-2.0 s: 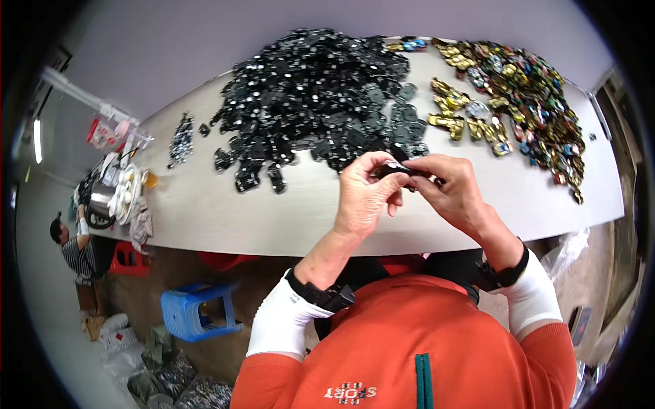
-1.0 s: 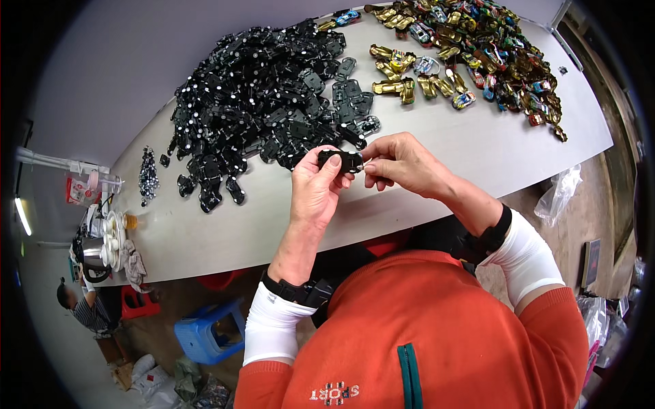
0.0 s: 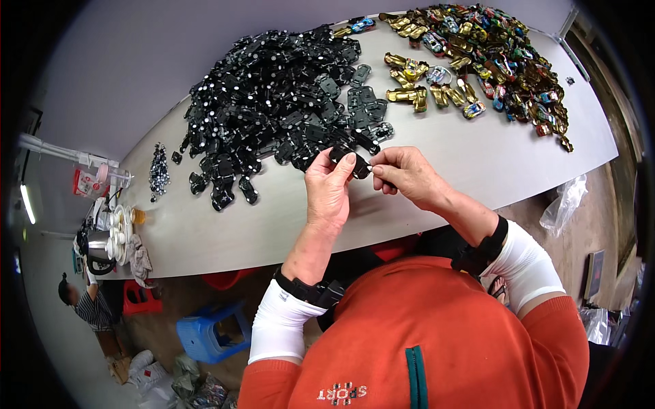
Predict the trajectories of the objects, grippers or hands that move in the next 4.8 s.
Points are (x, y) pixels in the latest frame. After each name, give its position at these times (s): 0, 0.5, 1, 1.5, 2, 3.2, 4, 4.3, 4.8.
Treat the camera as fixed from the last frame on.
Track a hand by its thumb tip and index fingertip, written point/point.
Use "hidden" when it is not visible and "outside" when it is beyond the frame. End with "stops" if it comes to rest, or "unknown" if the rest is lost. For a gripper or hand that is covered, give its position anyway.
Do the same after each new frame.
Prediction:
toy car with black underside: (351, 163) (361, 183) (364, 184) (370, 189) hidden hidden hidden hidden hidden
black toy car chassis: (366, 143) (366, 143) (366, 143) (366, 143) (366, 143) (375, 175) (362, 169) (353, 164) (356, 166)
gold car shell with blue and white print: (474, 109) (474, 109) (474, 109) (474, 109) (474, 109) (474, 109) (459, 117) (403, 138) (380, 157)
small thin metal tool: (370, 168) (381, 178) hidden hidden hidden hidden hidden hidden hidden
left hand: (350, 154)/(347, 148) (365, 183)/(372, 178) (370, 187)/(374, 182) (375, 188)/(380, 185) (373, 240)/(377, 241) (361, 166)/(369, 153) (346, 170)/(351, 148) (338, 165)/(346, 147) (342, 169)/(348, 148)
right hand: (374, 171)/(366, 172) (387, 177)/(379, 180) (384, 180)/(383, 185) (384, 181)/(380, 184) (418, 163)/(416, 163) (448, 147)/(449, 145) (450, 121)/(452, 112) (408, 143)/(405, 136) (385, 167)/(386, 151)

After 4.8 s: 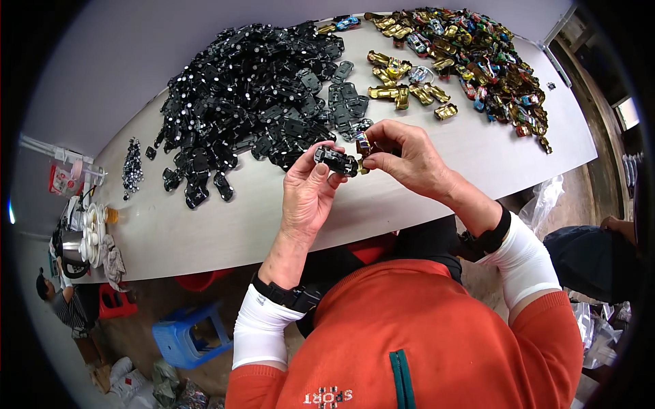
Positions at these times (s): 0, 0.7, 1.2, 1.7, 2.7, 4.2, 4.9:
black toy car chassis: (337, 161) (332, 164) (328, 170) (320, 174) (324, 167) (341, 188) (346, 195)
gold car shell with blue and white print: (363, 150) (338, 165) (325, 168) (319, 170) (329, 160) (348, 182) (357, 190)
small thin metal tool: hidden hidden hidden hidden (348, 167) (354, 185) hidden
left hand: (323, 163)/(329, 142) (337, 176)/(332, 147) (333, 178)/(326, 147) (312, 164)/(306, 154) (323, 163)/(321, 160) (345, 191)/(349, 184) (354, 195)/(356, 193)
right hand: (367, 162)/(368, 146) (354, 177)/(345, 152) (346, 182)/(333, 160) (341, 188)/(336, 167) (353, 169)/(348, 162) (360, 186)/(358, 190) (364, 189)/(361, 191)

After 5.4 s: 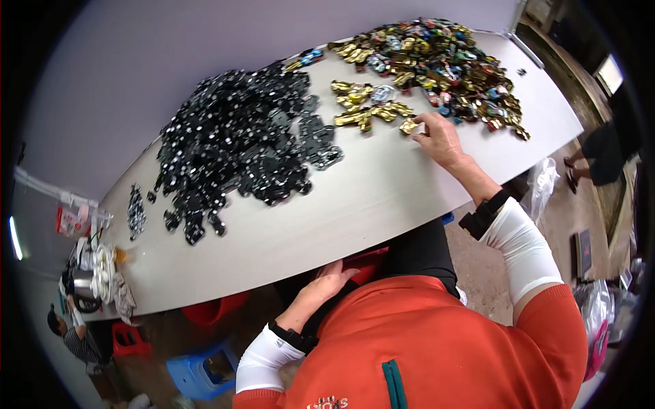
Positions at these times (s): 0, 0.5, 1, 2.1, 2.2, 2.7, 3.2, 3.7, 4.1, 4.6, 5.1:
gold car shell with yellow stripes: (409, 126) (389, 158) (381, 172) (332, 185) (322, 193) (311, 206) (301, 192) (296, 196) (281, 202) (284, 202) (273, 196)
black toy car chassis: hidden hidden (279, 191) (298, 212) (299, 210) (298, 202) (282, 205) (291, 198) (286, 205) (288, 206) (276, 203)
left hand: (357, 270)/(344, 245) (268, 201)/(258, 183) (284, 200)/(271, 187) (296, 209)/(299, 194) (299, 208)/(300, 193) (293, 205)/(296, 187) (274, 209)/(274, 189) (292, 208)/(286, 186) (294, 217)/(283, 192) (289, 202)/(288, 186) (268, 203)/(266, 195)
right hand: (418, 135)/(419, 125) (387, 146)/(389, 144) (352, 153)/(352, 153) (348, 189)/(347, 176) (338, 197)/(336, 184) (314, 209)/(314, 207) (309, 198)/(307, 190) (309, 205)/(307, 189) (304, 211)/(295, 198) (298, 208)/(290, 187) (316, 193)/(314, 184)

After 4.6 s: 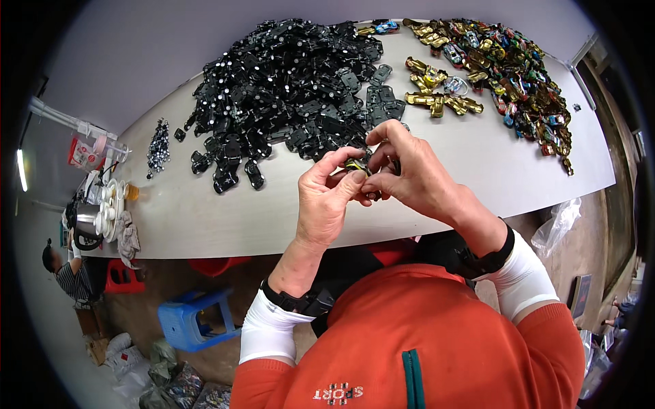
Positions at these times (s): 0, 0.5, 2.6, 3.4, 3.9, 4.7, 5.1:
gold car shell with yellow stripes: (357, 168) (341, 158) (366, 162) (375, 184) (381, 187) (381, 198) hidden
black toy car chassis: (356, 174) (339, 167) (361, 168) (368, 190) (373, 193) (371, 207) hidden
small thin metal tool: hidden hidden (388, 171) (390, 185) (395, 179) (403, 170) hidden
left hand: (360, 170)/(359, 152) (331, 165)/(329, 155) (366, 164)/(354, 160) (375, 191)/(376, 186) (383, 194)/(384, 192) (379, 207)/(383, 204) (381, 242)/(375, 234)
right hand: (368, 178)/(364, 153) (387, 167)/(384, 157) (391, 172)/(385, 176) (396, 182)/(389, 186) (392, 186)/(390, 188) (405, 170)/(395, 178) (414, 150)/(416, 142)

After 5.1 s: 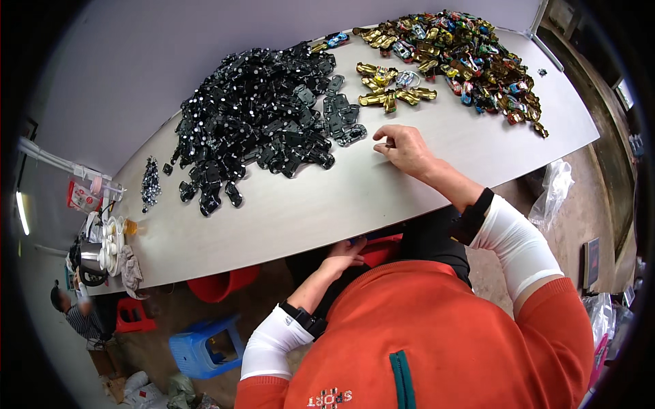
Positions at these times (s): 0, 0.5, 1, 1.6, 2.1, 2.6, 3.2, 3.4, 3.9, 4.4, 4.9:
black toy car chassis: (352, 135) (370, 138) (368, 177) (352, 188) (366, 186) (360, 184) (355, 186) (357, 190) (341, 185) (338, 174) (346, 175)
gold car shell with green and red print: (407, 97) (407, 97) (407, 97) (411, 98) (412, 108) (412, 123) (422, 135) (437, 145) (413, 131) (366, 159) (363, 164)
left hand: (364, 242)/(359, 236) (341, 206)/(346, 196) (358, 168)/(369, 168) (353, 184)/(361, 173) (363, 187)/(370, 176) (352, 184)/(361, 176) (347, 183)/(361, 177) (350, 186)/(363, 179) (333, 191)/(341, 170) (332, 180)/(333, 159) (343, 182)/(341, 157)
right hand: (377, 147)/(379, 140) (377, 146)/(370, 135) (390, 172)/(370, 170) (424, 112)/(417, 102) (419, 115)/(416, 110) (421, 120)/(419, 119) (425, 130)/(426, 132) (438, 143)/(437, 138) (417, 138)/(426, 126) (370, 166)/(368, 155) (368, 179)/(366, 165)

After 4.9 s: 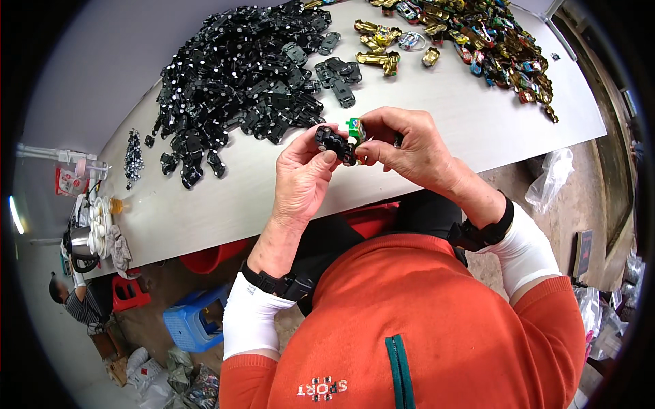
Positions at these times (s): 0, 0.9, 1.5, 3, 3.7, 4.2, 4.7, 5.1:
black toy car chassis: (336, 145) (339, 152) (336, 158) (329, 149) (315, 134) (326, 166) (328, 165) (341, 187)
gold car shell with green and red print: (356, 134) (336, 148) (329, 154) (332, 140) (315, 124) (334, 156) (335, 155) (349, 180)
small thin metal tool: hidden hidden hidden hidden (334, 170) (347, 159) (348, 152) (355, 171)
left hand: (333, 152)/(331, 124) (343, 168)/(335, 133) (343, 175)/(336, 134) (332, 145)/(327, 140) (308, 127)/(313, 125) (332, 166)/(336, 153) (332, 163)/(337, 158) (345, 190)/(349, 185)
right hand: (362, 150)/(360, 133) (354, 161)/(342, 134) (347, 171)/(356, 146) (356, 148)/(355, 152) (338, 170)/(336, 176) (354, 155)/(347, 159) (353, 153)/(343, 159) (361, 171)/(357, 178)

